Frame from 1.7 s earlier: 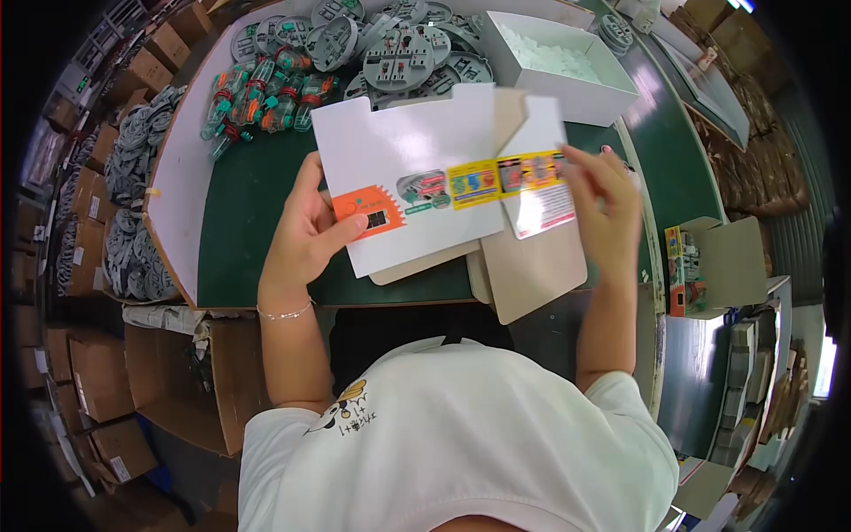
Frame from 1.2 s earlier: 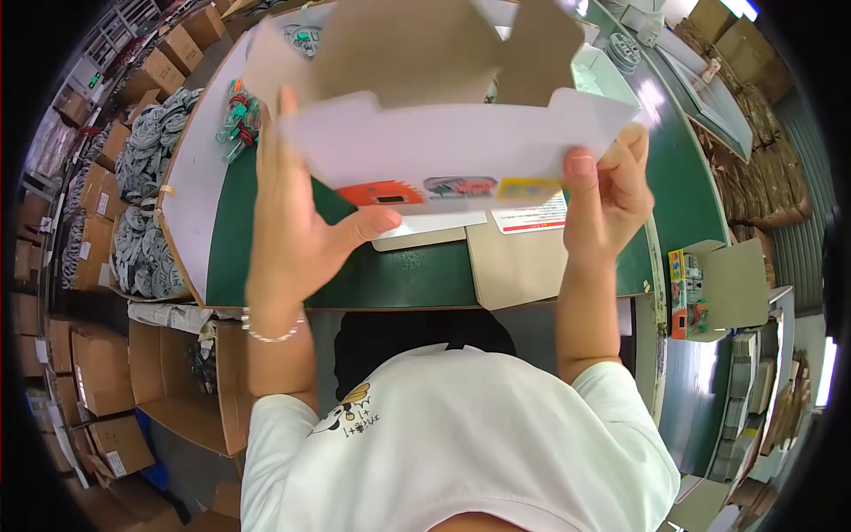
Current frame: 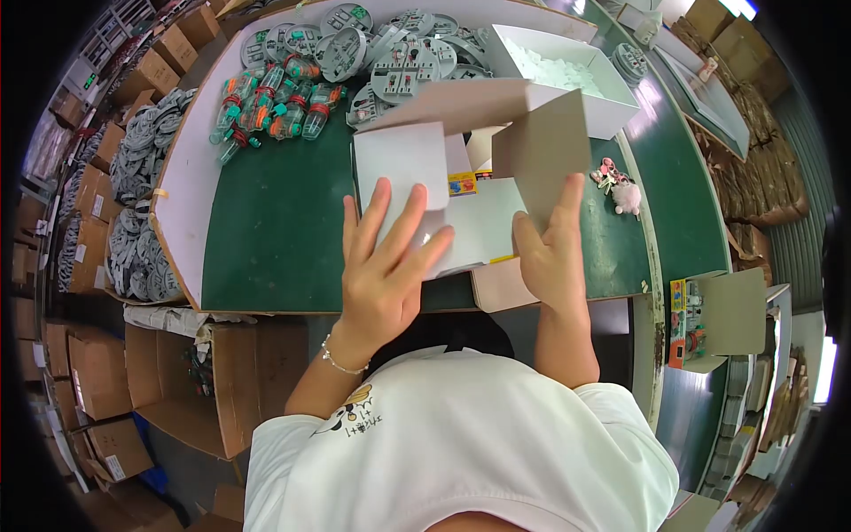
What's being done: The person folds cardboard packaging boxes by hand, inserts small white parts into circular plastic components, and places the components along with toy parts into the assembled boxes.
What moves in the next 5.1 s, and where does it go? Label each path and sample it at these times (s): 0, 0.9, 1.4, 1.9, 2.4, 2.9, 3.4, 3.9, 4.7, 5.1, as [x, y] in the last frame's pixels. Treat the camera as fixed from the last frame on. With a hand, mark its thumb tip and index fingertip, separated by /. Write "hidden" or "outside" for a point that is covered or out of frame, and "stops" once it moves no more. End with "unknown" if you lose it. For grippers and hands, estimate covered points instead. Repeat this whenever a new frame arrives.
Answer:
printed cardboard box: [465, 184] [442, 199] [452, 195] [469, 103] [461, 160] stops
gray plastic disc: [342, 55] [342, 55] [342, 55] [342, 55] [342, 55] [342, 55] [342, 55] [340, 53] [350, 76] [400, 138]
small white plastic cap: hidden hidden hidden hidden hidden hidden hidden hidden [400, 6] [417, 117]
left hand: [398, 250]/[433, 215] [382, 233]/[393, 168] [429, 257]/[435, 156] [482, 229]/[366, 121] [425, 234]/[416, 215] [424, 236]/[409, 227] [433, 221]/[407, 166] [344, 76]/[333, 67] [312, 142]/[298, 125] [369, 200]/[350, 172]
right hand: [525, 220]/[542, 154] [473, 195]/[473, 161] [450, 175]/[457, 156] [469, 212]/[523, 122] [450, 231]/[452, 221] [472, 230]/[468, 226] [544, 117]/[546, 99] [545, 87]/[549, 84] [471, 83]/[455, 38] [455, 132]/[447, 65]

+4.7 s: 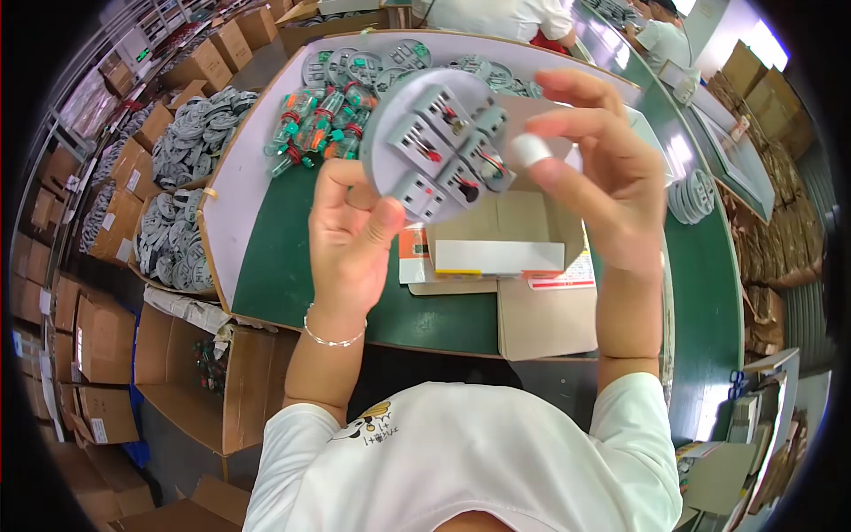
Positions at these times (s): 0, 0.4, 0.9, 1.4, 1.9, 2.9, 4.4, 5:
printed cardboard box: [503, 226] [503, 226] [503, 226] [503, 226] [503, 226] [611, 216] [732, 411] [732, 411]
gray plastic disc: [436, 146] [475, 214] [462, 288] [478, 212] [471, 225] [568, 212] hidden hidden
small white plastic cap: [528, 150] [517, 235] [478, 316] [458, 213] [466, 226] [579, 215] hidden hidden
clear teal and orange toy part: [375, 147] [375, 147] [375, 147] [377, 135] [418, 160] [617, 229] [702, 416] hidden
stack of gray plastic discs: [691, 197] [691, 197] [691, 197] [691, 197] [691, 197] [691, 197] [708, 280] [702, 280]
left hand: [391, 197]/[376, 175] [435, 259]/[419, 229] [452, 213]/[453, 226] [380, 161]/[376, 147] [416, 181]/[387, 152] [424, 252]/[430, 244] [388, 282]/[388, 277] [394, 284]/[396, 281]
right hand: [537, 169]/[531, 126] [517, 212]/[518, 148] [500, 280]/[479, 209] [480, 222]/[506, 186] [508, 224]/[530, 179] [644, 270]/[633, 285] [727, 274]/[711, 286] [718, 265]/[701, 268]

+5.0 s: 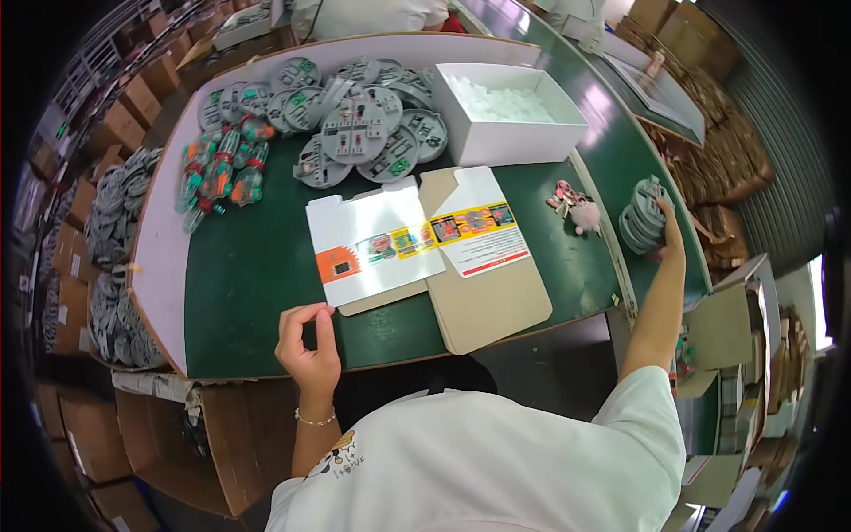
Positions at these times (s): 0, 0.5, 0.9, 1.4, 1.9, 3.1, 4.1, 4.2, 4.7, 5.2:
printed cardboard box: [428, 250] [428, 250] [428, 250] [428, 250] [428, 250] [418, 243] [403, 227] [404, 229] [398, 234] [423, 245]
stack of gray plastic discs: [645, 218] [643, 222] [649, 237] [523, 58] [352, 53] [339, 72] [339, 72] [339, 72] hidden hidden
left hand: [320, 311]/[322, 308] [325, 311]/[326, 309] [327, 309]/[327, 307] [322, 313]/[324, 312] [328, 316]/[327, 315] [357, 292]/[313, 262] [334, 325]/[267, 266] [330, 308]/[270, 274] [324, 299]/[234, 288] [357, 324]/[338, 278]
right hand: [658, 199]/[642, 207] [654, 212]/[643, 217] [663, 234]/[653, 231] [537, 55]/[538, 49] [333, 57]/[398, 38] [418, 228]/[429, 209] [499, 270]/[512, 237] [491, 264]/[512, 216] [461, 268]/[483, 210] [485, 277]/[503, 200]

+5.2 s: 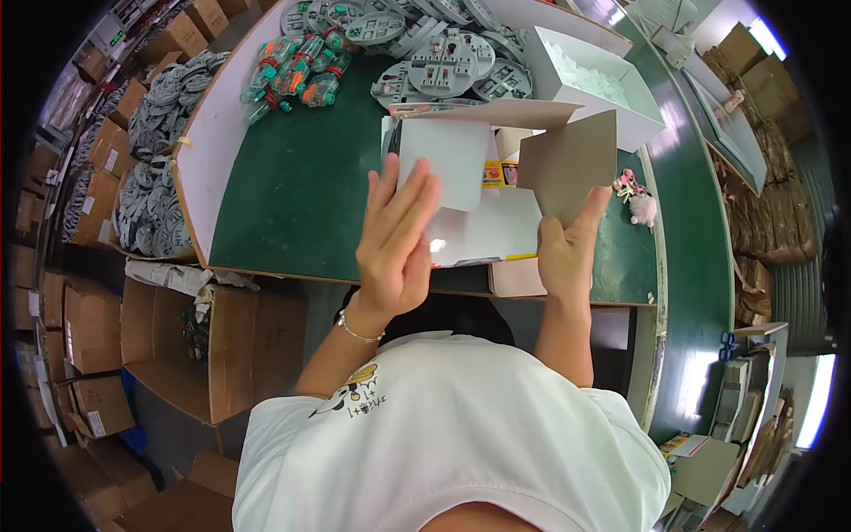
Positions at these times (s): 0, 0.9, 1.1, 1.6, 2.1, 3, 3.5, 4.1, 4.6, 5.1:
printed cardboard box: [489, 184] [470, 193] [469, 195] [475, 196] [468, 136] [529, 141] [528, 141] [494, 151] [473, 161] [487, 182]
left hand: [419, 229]/[417, 174] [402, 200]/[431, 152] [419, 246]/[430, 172] [451, 258]/[467, 140] [438, 241]/[397, 76] [166, 264]/[219, 304] [167, 279]/[216, 331] [491, 240]/[507, 195] [463, 236]/[483, 209] [380, 19]/[377, 14]
right hand: [550, 223]/[586, 154] [500, 187]/[497, 154] [478, 197]/[480, 162] [470, 184]/[484, 163] [625, 183]/[634, 122] [481, 227]/[482, 213] [481, 228]/[492, 224] [482, 223]/[494, 211] [596, 150]/[592, 126] [565, 82]/[563, 76]

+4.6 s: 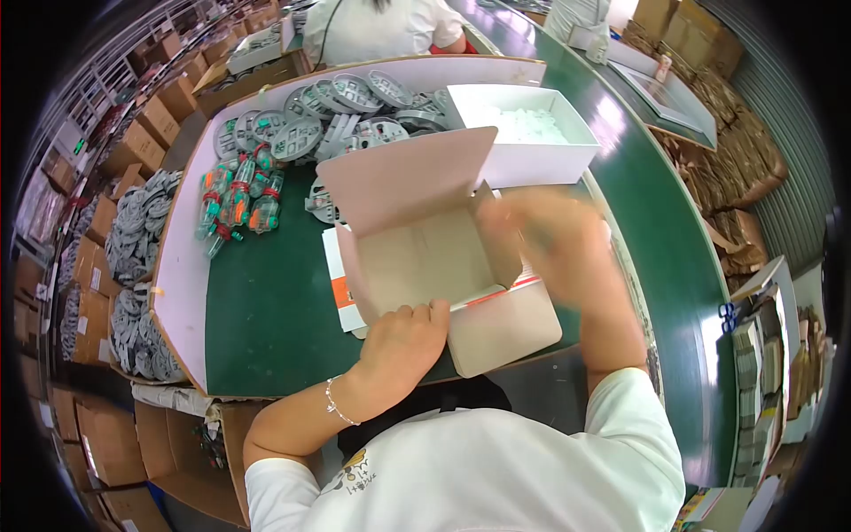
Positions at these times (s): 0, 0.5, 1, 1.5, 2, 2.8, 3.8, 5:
printed cardboard box: [419, 246] [437, 262] stops
gray plastic disc: [296, 138] [296, 138] [267, 126] [341, 217] [374, 242] [392, 267] [387, 264] hidden
small white plastic cap: hidden hidden [522, 74] [353, 239] [385, 260] hidden hidden hidden
clear teal and orange toy part: hidden hidden hidden hidden hidden hidden [241, 309] [401, 265]
bunch of clear teal and orange toy parts: [239, 196] [239, 196] [239, 196] [239, 196] [239, 196] [245, 195] [243, 260] [251, 299]
left hand: [416, 335]/[427, 306] [288, 145]/[285, 138] [258, 147]/[256, 149] [276, 283]/[279, 262] [344, 314]/[337, 297] [270, 179]/[243, 147] [268, 252]/[242, 226] [409, 309]/[365, 277]
right hand: [504, 234]/[494, 210] [485, 135]/[483, 129] [528, 81]/[523, 65] [378, 249]/[347, 212] [398, 258]/[396, 155] [386, 300]/[390, 226] [383, 287]/[390, 226] [386, 306]/[439, 215]

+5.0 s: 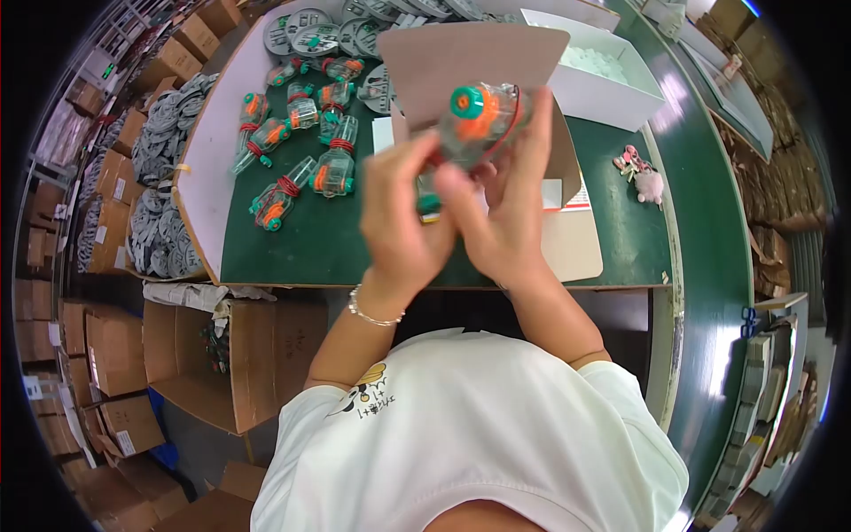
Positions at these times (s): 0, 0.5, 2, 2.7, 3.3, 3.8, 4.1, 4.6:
printed cardboard box: [485, 113] [480, 134] [736, 264] [734, 305] stops
printed cardboard box: [565, 233] [565, 233] [479, 176] [448, 188] [477, 112] [484, 120] [486, 143] [472, 159]
clear teal and orange toy part: [472, 130] [505, 136] hidden hidden hidden hidden hidden hidden
left hand: [469, 184]/[430, 134] [478, 235]/[488, 209] [417, 205]/[377, 176] [377, 242]/[351, 150] [411, 170]/[375, 104] [386, 169]/[335, 109] [394, 153]/[365, 118] [400, 186]/[353, 126]
right hand: [447, 171]/[520, 89] [501, 150]/[513, 116] [728, 299]/[724, 308] [518, 159]/[518, 143] [603, 150]/[603, 152] [592, 166]/[599, 134] [551, 164]/[551, 147] [529, 173]/[553, 113]

